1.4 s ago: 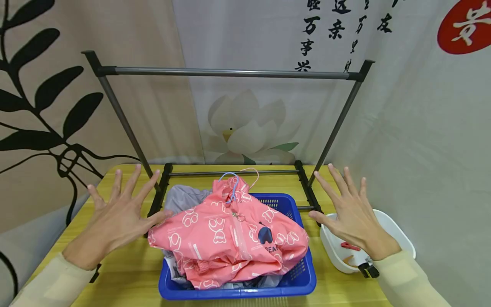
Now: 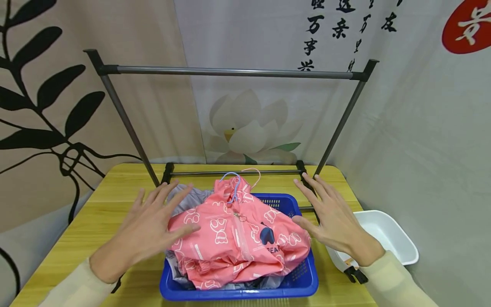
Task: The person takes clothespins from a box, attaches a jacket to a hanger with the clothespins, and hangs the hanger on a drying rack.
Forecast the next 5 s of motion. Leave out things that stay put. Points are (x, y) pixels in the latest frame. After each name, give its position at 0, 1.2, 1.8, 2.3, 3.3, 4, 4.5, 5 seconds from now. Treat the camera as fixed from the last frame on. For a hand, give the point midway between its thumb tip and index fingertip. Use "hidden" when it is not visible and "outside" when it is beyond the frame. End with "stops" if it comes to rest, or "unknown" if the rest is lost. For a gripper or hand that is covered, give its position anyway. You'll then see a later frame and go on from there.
pink jacket on a blue hanger: (232, 236) (232, 236) (233, 235) (234, 232) (236, 221) stops
left hand: (192, 205) (206, 212) (204, 211) (197, 200) (173, 185) (189, 188) (190, 183) (188, 188)
right hand: (289, 199) (268, 211) (268, 218) (274, 211) (290, 195) (291, 192) (289, 194) (307, 189)

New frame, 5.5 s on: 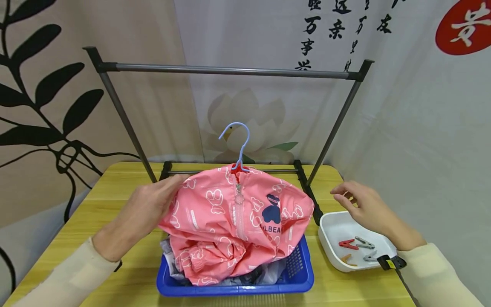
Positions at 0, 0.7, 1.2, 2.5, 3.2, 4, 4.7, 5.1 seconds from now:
red clothespin: (348, 244) (348, 244) (348, 244) (346, 242) (348, 233) (344, 222) (328, 203) (317, 194)
right hand: (328, 197) (338, 231) (340, 239) (342, 245) (344, 237) (338, 226) (323, 207) (311, 197)

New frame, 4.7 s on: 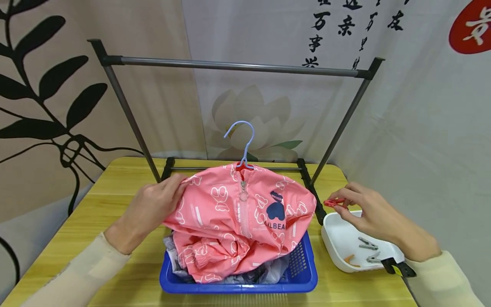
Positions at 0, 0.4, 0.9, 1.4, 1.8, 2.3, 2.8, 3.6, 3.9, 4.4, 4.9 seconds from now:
red clothespin: (334, 202) (323, 193) (312, 186) (301, 180) (284, 175) (266, 164) (244, 156) (218, 157) (210, 159) (206, 166) (200, 175)
right hand: (328, 206) (315, 195) (309, 189) (298, 182) (282, 180) (259, 166) (234, 159) (206, 162) (200, 164) (194, 164) (188, 171)

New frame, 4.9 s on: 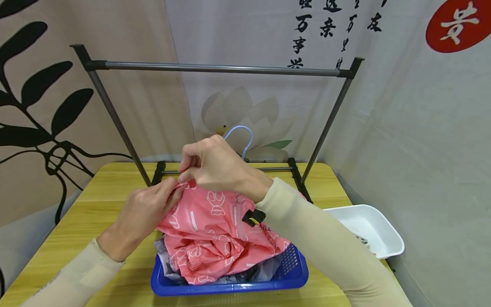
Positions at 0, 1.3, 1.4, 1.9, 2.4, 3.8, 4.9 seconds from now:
red clothespin: (190, 179) (183, 174) (184, 174) (184, 173) (185, 174) (184, 177) (180, 177)
right hand: (178, 175) (171, 176) (172, 176) (171, 175) (172, 178) (184, 181) (224, 181)

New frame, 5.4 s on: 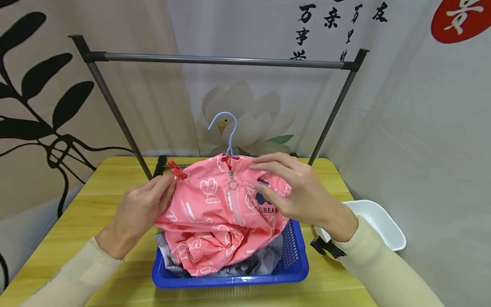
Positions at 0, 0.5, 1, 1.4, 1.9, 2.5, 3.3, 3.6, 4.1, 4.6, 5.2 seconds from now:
orange clothespin: hidden hidden (342, 248) (342, 248) (342, 248) (342, 248) (338, 241) (337, 239) (336, 232) (334, 223) (333, 205)
right hand: (248, 180) (276, 182) (303, 179) (317, 183) (326, 204) (333, 240) (332, 241) (333, 240) (334, 235) (333, 227) (328, 209)

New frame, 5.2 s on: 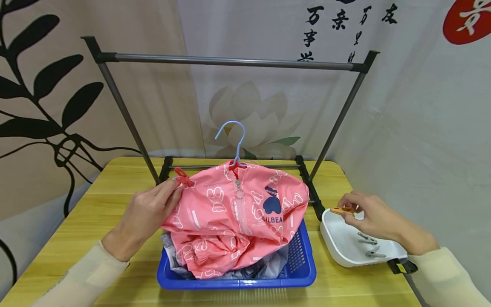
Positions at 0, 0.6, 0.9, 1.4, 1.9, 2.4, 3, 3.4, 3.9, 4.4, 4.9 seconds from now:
orange clothespin: (341, 211) (332, 197) (326, 194) (326, 189) (323, 183) (317, 179) (312, 175) (310, 171) (309, 169) (303, 167) (298, 168)
right hand: (336, 214) (323, 199) (323, 197) (320, 192) (320, 184) (315, 179) (310, 174) (308, 171) (307, 167) (304, 165) (298, 164)

